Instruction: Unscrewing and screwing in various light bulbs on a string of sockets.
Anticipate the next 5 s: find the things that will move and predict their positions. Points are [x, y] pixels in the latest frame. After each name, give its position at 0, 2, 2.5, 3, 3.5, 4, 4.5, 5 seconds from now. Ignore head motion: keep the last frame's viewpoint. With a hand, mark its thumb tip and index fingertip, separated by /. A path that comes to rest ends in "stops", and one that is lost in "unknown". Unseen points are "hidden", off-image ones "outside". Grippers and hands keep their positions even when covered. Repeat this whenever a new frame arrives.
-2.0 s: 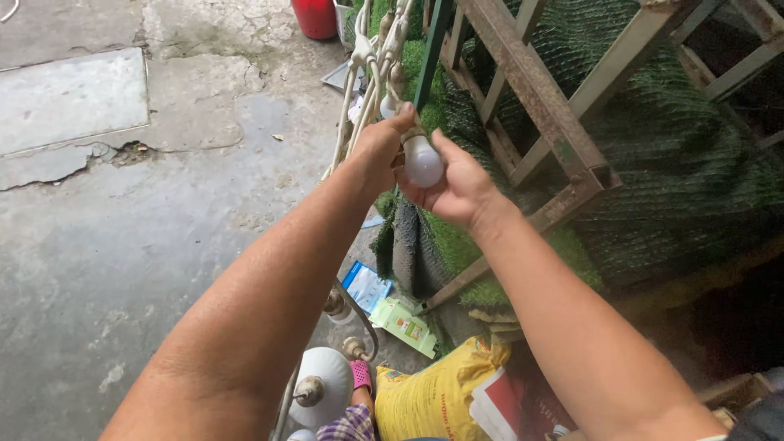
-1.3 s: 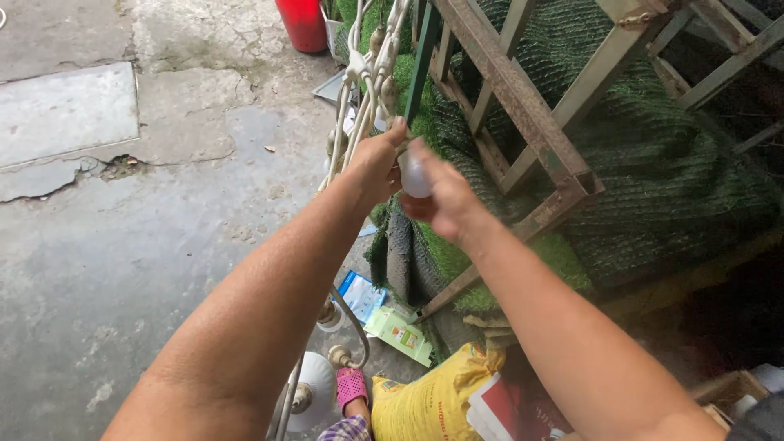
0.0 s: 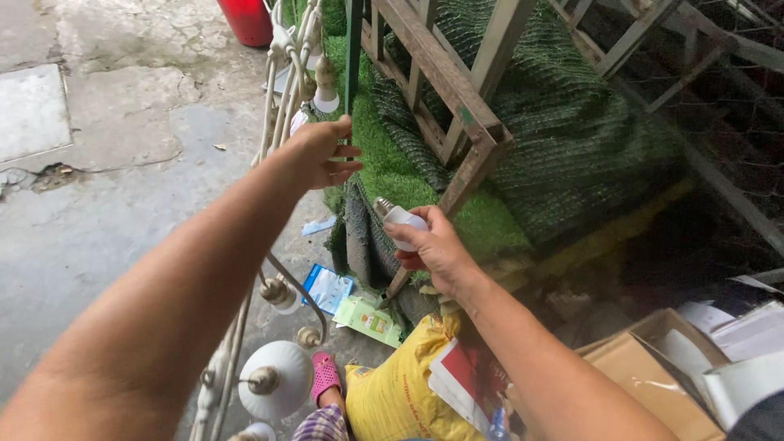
right hand: [390, 225]/[407, 216] outside unknown

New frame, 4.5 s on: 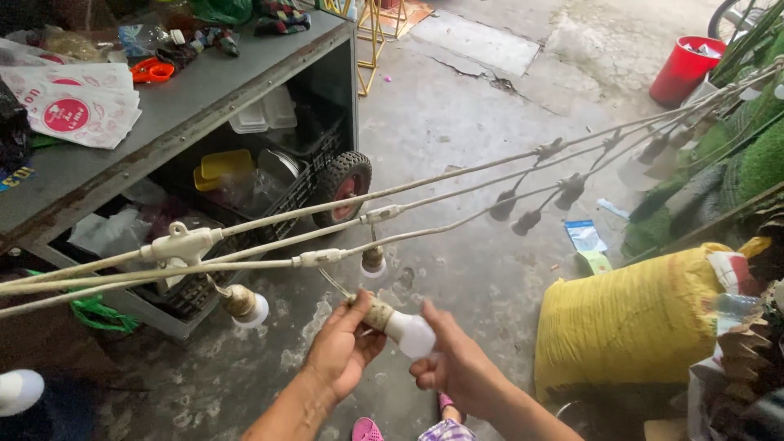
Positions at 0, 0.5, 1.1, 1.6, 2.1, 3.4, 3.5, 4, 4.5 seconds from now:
small white light bulb: [410, 333] [409, 331] [405, 341] [300, 315] [371, 271] hidden hidden hidden hidden
left hand: [359, 296]/[370, 299] [357, 291]/[370, 291] [355, 300]/[369, 297] [294, 310]/[292, 311] [516, 260]/[510, 258] [642, 156]/[639, 145] [643, 158]/[635, 148] [675, 166]/[654, 167] [683, 177]/[657, 182]
right hand: [426, 307]/[412, 323] [409, 334]/[417, 317] [408, 330]/[399, 341] [487, 338]/[480, 340] [598, 296]/[580, 303] [657, 208]/[646, 213] [651, 204]/[643, 209] [658, 162]/[664, 161] [653, 159]/[656, 160]

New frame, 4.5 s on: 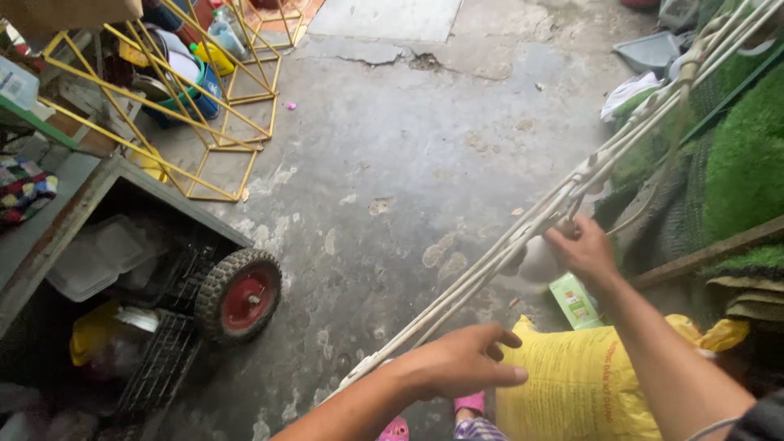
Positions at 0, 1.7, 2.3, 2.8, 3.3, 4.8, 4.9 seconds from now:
large white LED bulb: [539, 257] [608, 386] [650, 416] [664, 421] [677, 437] [672, 429] [687, 414]
left hand: [520, 377]/[511, 342] [568, 294]/[581, 309] [572, 275]/[594, 288] [577, 263]/[601, 287] [586, 265]/[613, 296] [536, 273]/[526, 270] [535, 275]/[518, 267]
right hand: [546, 234]/[556, 227] [721, 412]/[609, 367] outside/[651, 396] outside/[768, 418] outside/[750, 424] outside/[709, 427] outside/[693, 434]

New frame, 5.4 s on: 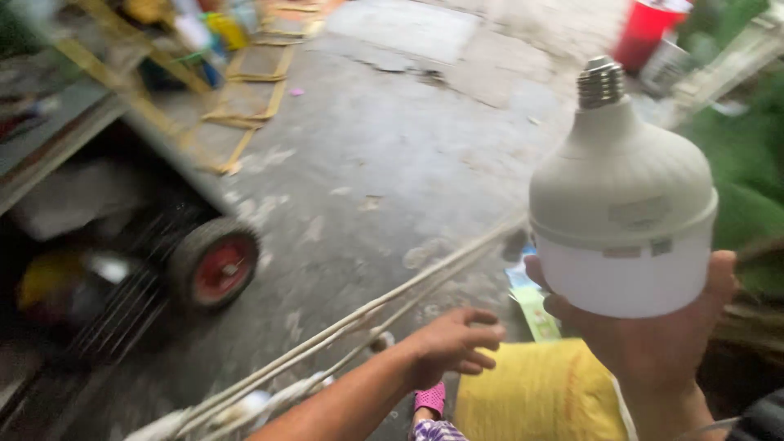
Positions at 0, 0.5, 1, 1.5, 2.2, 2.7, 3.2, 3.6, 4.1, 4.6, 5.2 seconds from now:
large white LED bulb: [621, 208] [217, 290] outside outside hidden hidden hidden hidden hidden hidden hidden
left hand: [499, 329]/[491, 319] outside/[279, 437] outside outside unknown
right hand: [717, 279]/[608, 221] [308, 301]/[199, 320] outside unknown

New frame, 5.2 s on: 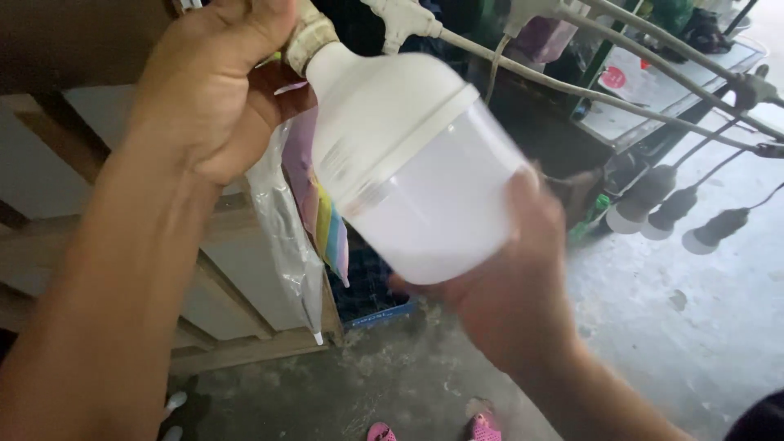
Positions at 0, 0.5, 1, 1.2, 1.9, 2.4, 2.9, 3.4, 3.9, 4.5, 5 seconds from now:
large white LED bulb: [414, 165] [361, 156] [368, 161] [370, 162] [378, 156] [362, 164] [330, 184] [294, 195] [289, 187] [252, 161] [272, 162]
left hand: [279, 2]/[299, 5] outside outside/[282, 5] outside outside outside [250, 15]/[272, 15] [230, 44]/[249, 40] [246, 75]/[236, 50] [184, 109]/[148, 66] [257, 210]/[258, 199]
right hand: [503, 178]/[441, 144] [478, 159]/[371, 198] [480, 163]/[374, 177] [487, 157]/[363, 177] [484, 167]/[373, 187] [483, 165]/[348, 197] [429, 184]/[332, 211] [375, 200]/[299, 214] [425, 265]/[377, 287] [472, 257]/[455, 253] [340, 196]/[349, 157]

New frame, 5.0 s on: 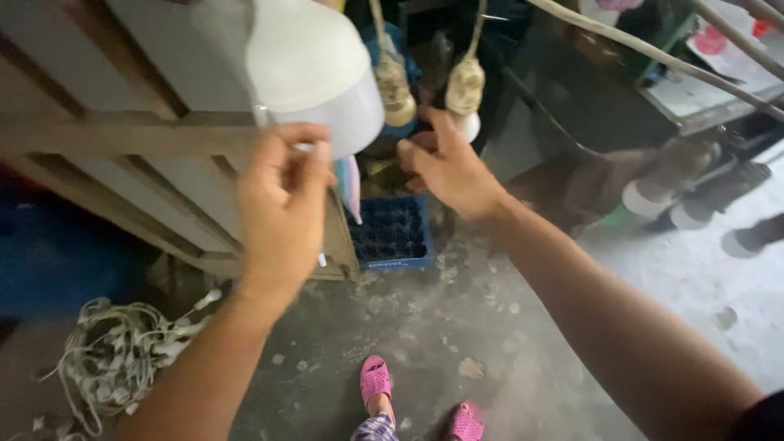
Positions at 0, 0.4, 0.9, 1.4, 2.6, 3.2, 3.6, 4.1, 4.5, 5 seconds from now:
small white light bulb: [466, 125] [466, 125] [486, 162] [517, 218] [514, 208] [516, 233] [622, 327] outside outside outside
left hand: [319, 147]/[322, 136] [419, 184]/[420, 162] [486, 121]/[476, 85] [527, 107]/[548, 118] [502, 113]/[510, 110] [446, 112]/[435, 107] [462, 157]/[461, 161] [712, 324]/[707, 315] outside outside
right hand: [403, 147]/[418, 106] [441, 145]/[446, 118] [445, 141]/[449, 117] [550, 167]/[486, 184] [539, 178]/[492, 186] [497, 241]/[531, 224] [612, 318]/[614, 312] outside outside outside

